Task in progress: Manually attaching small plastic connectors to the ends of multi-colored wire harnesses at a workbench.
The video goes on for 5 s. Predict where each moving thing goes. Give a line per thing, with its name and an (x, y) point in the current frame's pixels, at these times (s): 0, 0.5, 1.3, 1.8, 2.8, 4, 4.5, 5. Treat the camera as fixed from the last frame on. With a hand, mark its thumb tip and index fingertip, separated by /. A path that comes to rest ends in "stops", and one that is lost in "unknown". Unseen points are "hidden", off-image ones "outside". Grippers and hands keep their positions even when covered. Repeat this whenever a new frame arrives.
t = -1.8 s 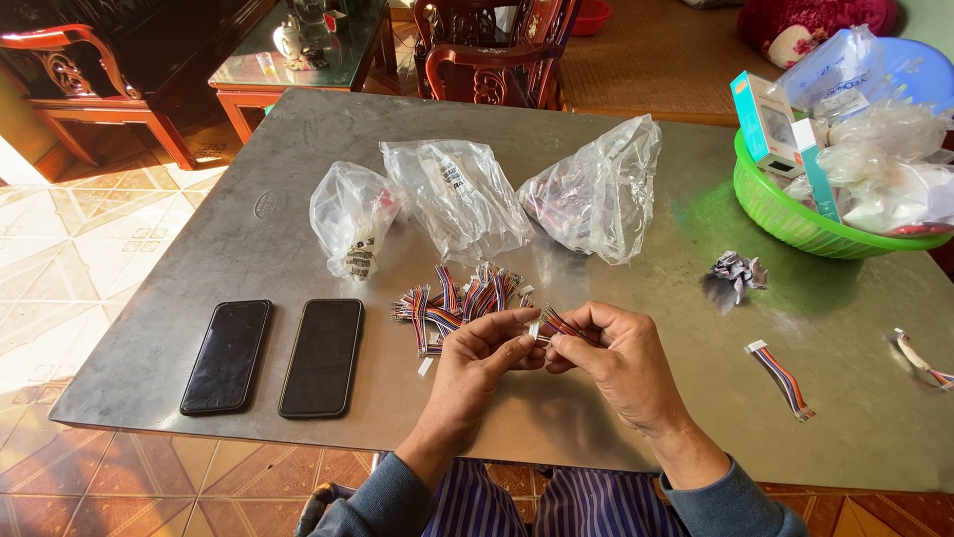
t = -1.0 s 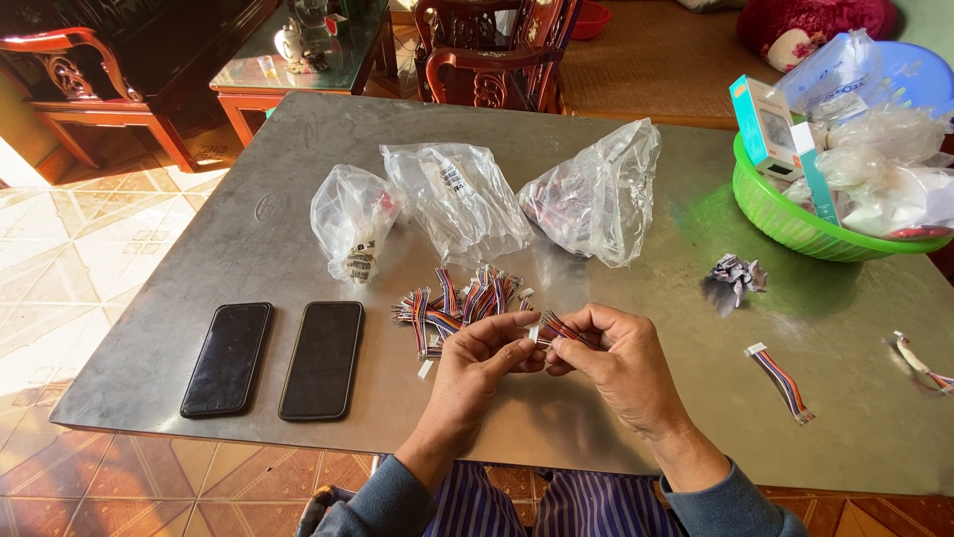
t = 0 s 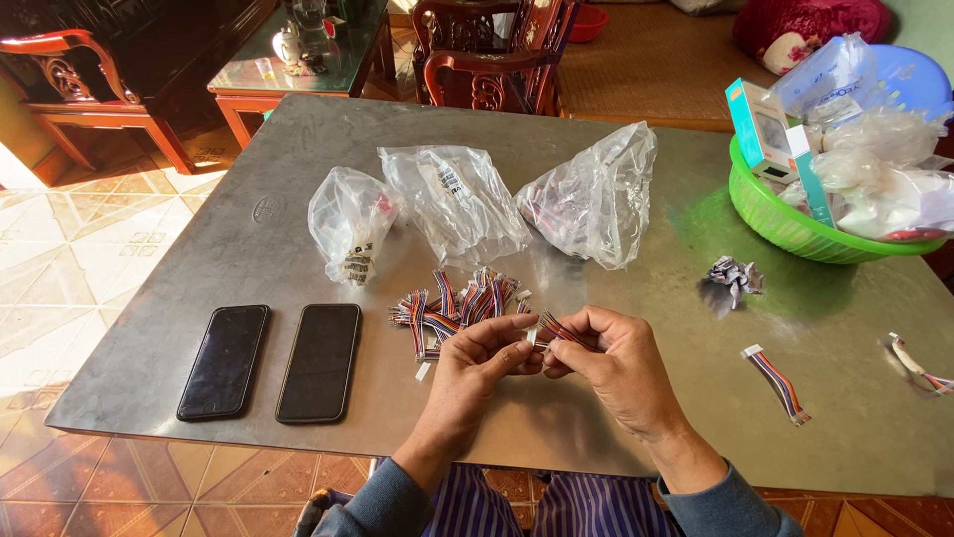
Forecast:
left hand: (531, 344)/(538, 316) (531, 345)/(538, 316) (531, 347)/(536, 317) (531, 347)/(537, 318) (528, 341)/(532, 327) (527, 335)/(533, 338) (528, 341)/(534, 334) (532, 347)/(538, 323)

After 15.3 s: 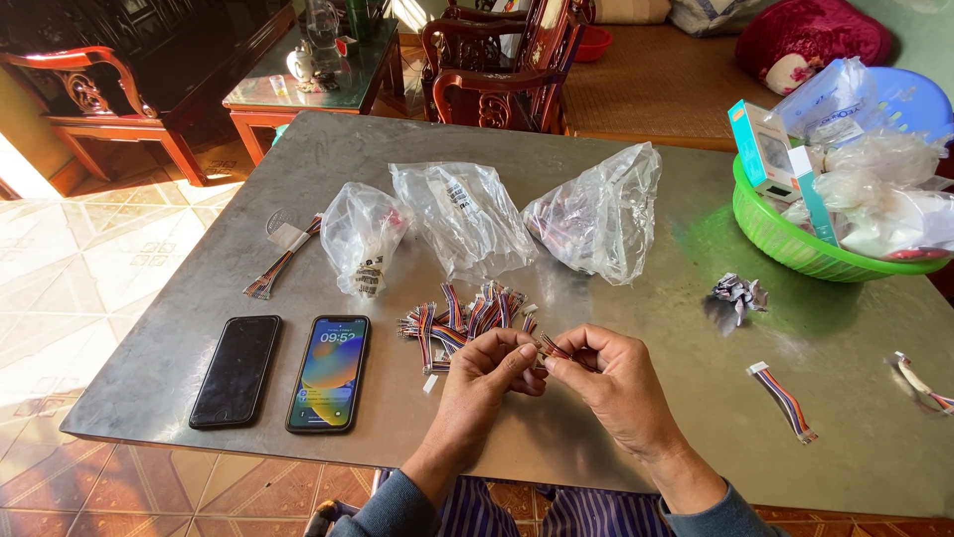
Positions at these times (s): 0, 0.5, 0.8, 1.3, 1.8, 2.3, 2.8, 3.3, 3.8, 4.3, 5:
left hand: (533, 346)/(539, 352) (533, 346)/(539, 352) (533, 346)/(538, 352) (534, 347)/(539, 353) (535, 349)/(539, 353) (541, 362)/(544, 346) stops
right hand: (546, 359)/(544, 368) (545, 359)/(544, 366) (546, 359)/(544, 367) (544, 361)/(546, 368) (551, 356)/(548, 365) (563, 357)/(562, 370) (565, 361)/(563, 370) (566, 358)/(561, 368) (561, 357)/(560, 362) stops

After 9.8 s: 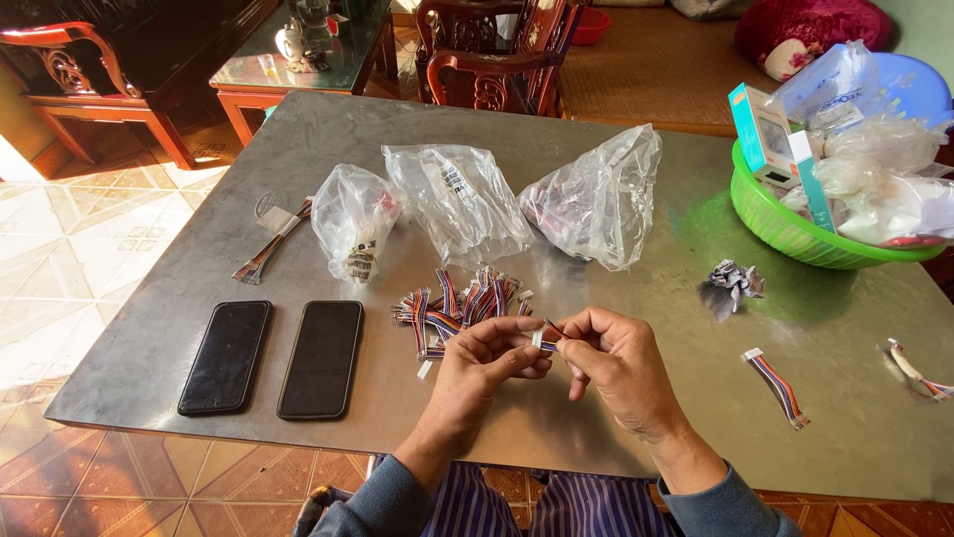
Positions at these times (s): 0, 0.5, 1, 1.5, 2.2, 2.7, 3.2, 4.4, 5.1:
left hand: (537, 347)/(541, 325) (536, 346)/(542, 324) (536, 346)/(542, 324) (536, 347)/(540, 325) (534, 348)/(536, 321) (534, 345)/(539, 322) (534, 344)/(539, 324) (528, 329)/(535, 344) (526, 331)/(536, 339)

